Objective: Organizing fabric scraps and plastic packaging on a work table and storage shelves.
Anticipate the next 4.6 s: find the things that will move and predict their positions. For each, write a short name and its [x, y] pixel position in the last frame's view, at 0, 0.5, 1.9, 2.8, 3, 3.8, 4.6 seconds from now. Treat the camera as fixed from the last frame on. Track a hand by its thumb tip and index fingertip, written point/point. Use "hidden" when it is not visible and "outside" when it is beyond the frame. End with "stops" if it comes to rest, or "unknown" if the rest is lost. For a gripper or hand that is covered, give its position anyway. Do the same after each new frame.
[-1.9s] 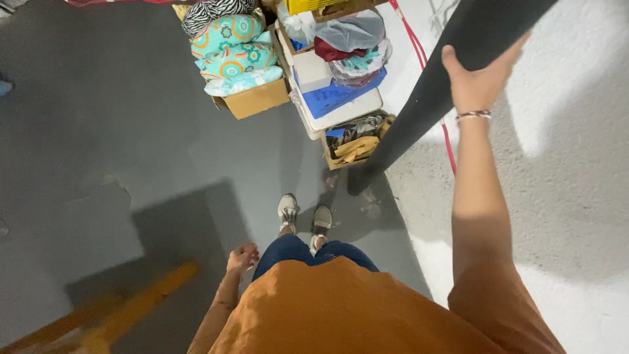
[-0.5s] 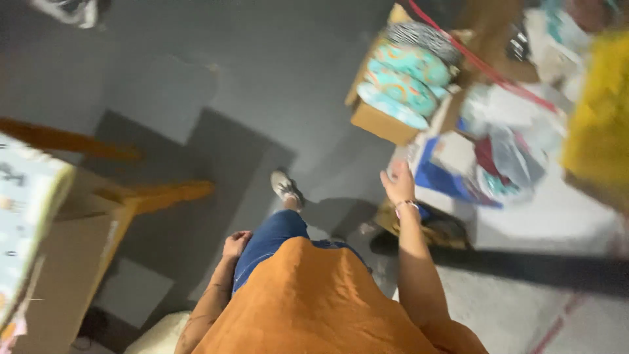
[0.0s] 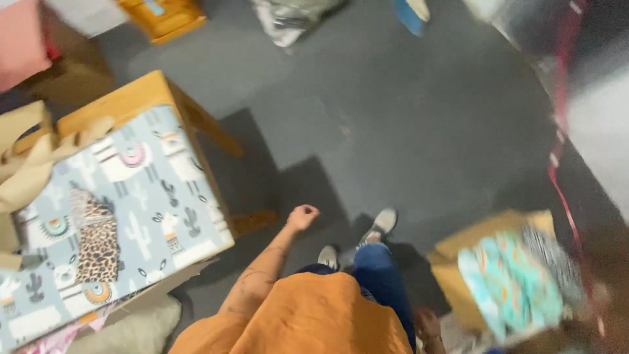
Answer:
tangle of tan fabric strips: hidden [34, 151] [34, 151] outside outside outside outside
left hand: [318, 210]/[317, 211] [301, 156]/[303, 158] [66, 12]/[58, 26] [10, 115]/[22, 125] [25, 122]/[37, 131] [58, 130]/[72, 143] [36, 126]/[45, 140]
right hand: [398, 314]/[405, 309] [433, 109]/[435, 108] outside outside outside outside outside

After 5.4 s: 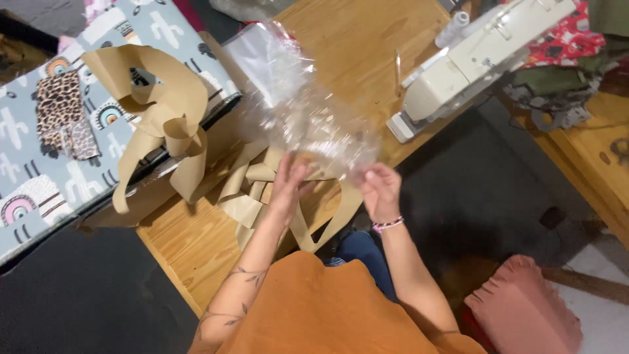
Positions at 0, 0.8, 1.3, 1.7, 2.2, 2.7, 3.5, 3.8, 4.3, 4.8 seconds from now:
tangle of tan fabric strips: [280, 192] [280, 192] [280, 192] [280, 192] [280, 192] [280, 192] [280, 192] [280, 192] [295, 162] [296, 168]
crumpled clear plastic wrap: [316, 133] [276, 167] [305, 188] [324, 206] [324, 217] [328, 198] [304, 192] [293, 185] [368, 83] [378, 74]
left hand: [303, 165]/[286, 154] [298, 186]/[281, 162] [304, 207]/[310, 185] [319, 204]/[318, 188] [332, 229]/[328, 218] [353, 242]/[363, 239] [292, 210]/[289, 181] [280, 181]/[275, 175] [309, 99]/[294, 85] [263, 72]/[238, 83]
right hand: [366, 172]/[366, 166] [321, 220]/[348, 177] [388, 201]/[392, 193] [308, 245]/[329, 174] [328, 237]/[318, 191] [330, 216]/[326, 205] [302, 195]/[307, 166] [291, 190]/[283, 172] [353, 96]/[357, 70] [292, 67]/[302, 47]

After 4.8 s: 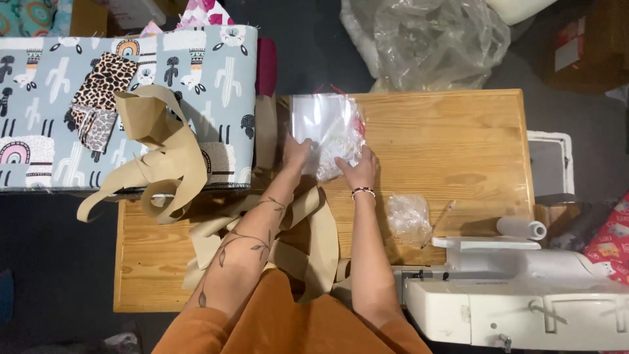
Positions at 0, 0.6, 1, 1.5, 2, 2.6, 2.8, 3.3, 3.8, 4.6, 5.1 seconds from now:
stack of clear plastic bags: [316, 128] [339, 137] [321, 171] [230, 281] [176, 296] [151, 284] [141, 291] [119, 307] [147, 314] [135, 285] [119, 289]
small clear packet of white pieces: [339, 152] [347, 166] [379, 180] [377, 175] stops
crinkled clear plastic wrapper: hidden [306, 126] [310, 128] [316, 131] [340, 150] [313, 219] [308, 231] stops
left hand: [313, 141]/[289, 132] [325, 158]/[321, 152] [307, 194]/[300, 182] [228, 303]/[233, 279] [176, 323]/[171, 303] [140, 309]/[135, 292] [131, 315]/[127, 294] [98, 305]/[125, 291] [129, 317]/[148, 307] [119, 303]/[101, 286] [107, 297]/[97, 292]
right hand: [336, 163]/[361, 148] [338, 167]/[369, 154] [365, 187]/[387, 170] [312, 164]/[331, 128] [337, 157]/[337, 144] [298, 219]/[305, 203] [161, 286]/[175, 262] [107, 321]/[120, 297] [137, 323]/[155, 306] [159, 276]/[151, 264] [138, 283]/[129, 267]

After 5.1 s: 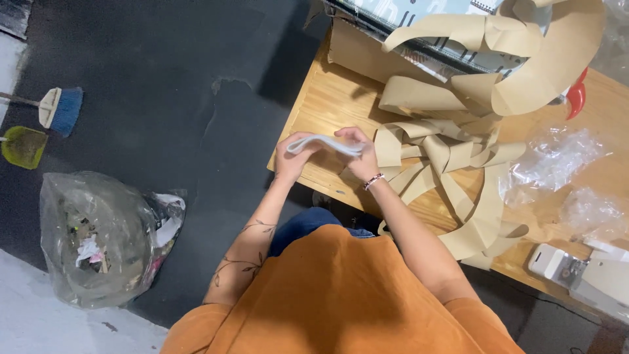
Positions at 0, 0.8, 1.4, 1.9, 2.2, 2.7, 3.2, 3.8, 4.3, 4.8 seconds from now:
stack of clear plastic bags: [324, 146] [321, 152] [349, 156] [354, 153] [356, 151] [360, 147] [342, 147] [341, 145] [347, 145] [347, 147]
left hand: [323, 147]/[317, 137] [315, 134]/[305, 137] [331, 154]/[326, 143] [315, 186]/[325, 158] [318, 185]/[326, 160] [328, 168]/[342, 154] [315, 157]/[315, 139] [325, 161]/[328, 162] [295, 163]/[286, 146] [319, 149]/[316, 136]
right hand: [335, 148]/[336, 129] [330, 154]/[336, 149] [352, 166]/[361, 164] [355, 157]/[369, 157] [359, 158]/[371, 156] [363, 162]/[373, 154] [357, 157]/[367, 156] [378, 181]/[391, 166] [382, 172]/[395, 170] [404, 175]/[406, 172]

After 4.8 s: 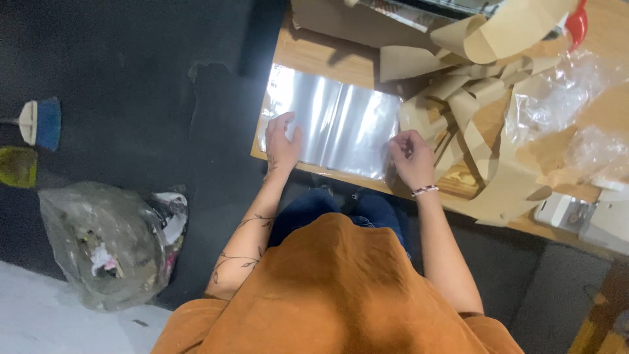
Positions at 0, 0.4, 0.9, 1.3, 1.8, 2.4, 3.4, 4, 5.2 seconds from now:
single flat clear plastic bag: [378, 133] [446, 191] [445, 294] [529, 346] outside [413, 266] [331, 125] hidden hidden
left hand: [299, 130]/[294, 115] [312, 132]/[312, 121] [425, 216]/[430, 211] [449, 277]/[458, 273] [470, 350]/[459, 321] [385, 249]/[385, 241] [284, 121]/[278, 109] [285, 119]/[277, 112] [294, 113]/[285, 114]
right hand: [391, 145]/[394, 140] [450, 189]/[456, 188] [474, 315]/[476, 319] outside outside [436, 298]/[445, 285] [381, 139]/[393, 130] [340, 138]/[339, 123] [368, 137]/[382, 134]

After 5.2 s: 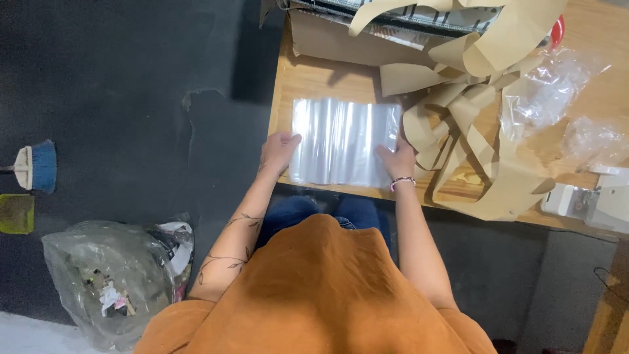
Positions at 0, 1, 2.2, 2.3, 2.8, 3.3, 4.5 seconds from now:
stack of clear plastic bags: [344, 143] [337, 141] [356, 109] [361, 103] [343, 133] [345, 129] [326, 150]
left hand: [300, 135]/[290, 136] [296, 135]/[288, 137] [305, 123]/[297, 128] [302, 126]/[297, 132] [304, 143]/[301, 126] [307, 144]/[297, 138] [310, 149]/[290, 137]
right hand: [373, 149]/[386, 145] [359, 147]/[363, 141] [380, 135]/[390, 126] [381, 136]/[389, 129] [364, 148]/[379, 136] [364, 147]/[378, 136] [363, 157]/[375, 156]

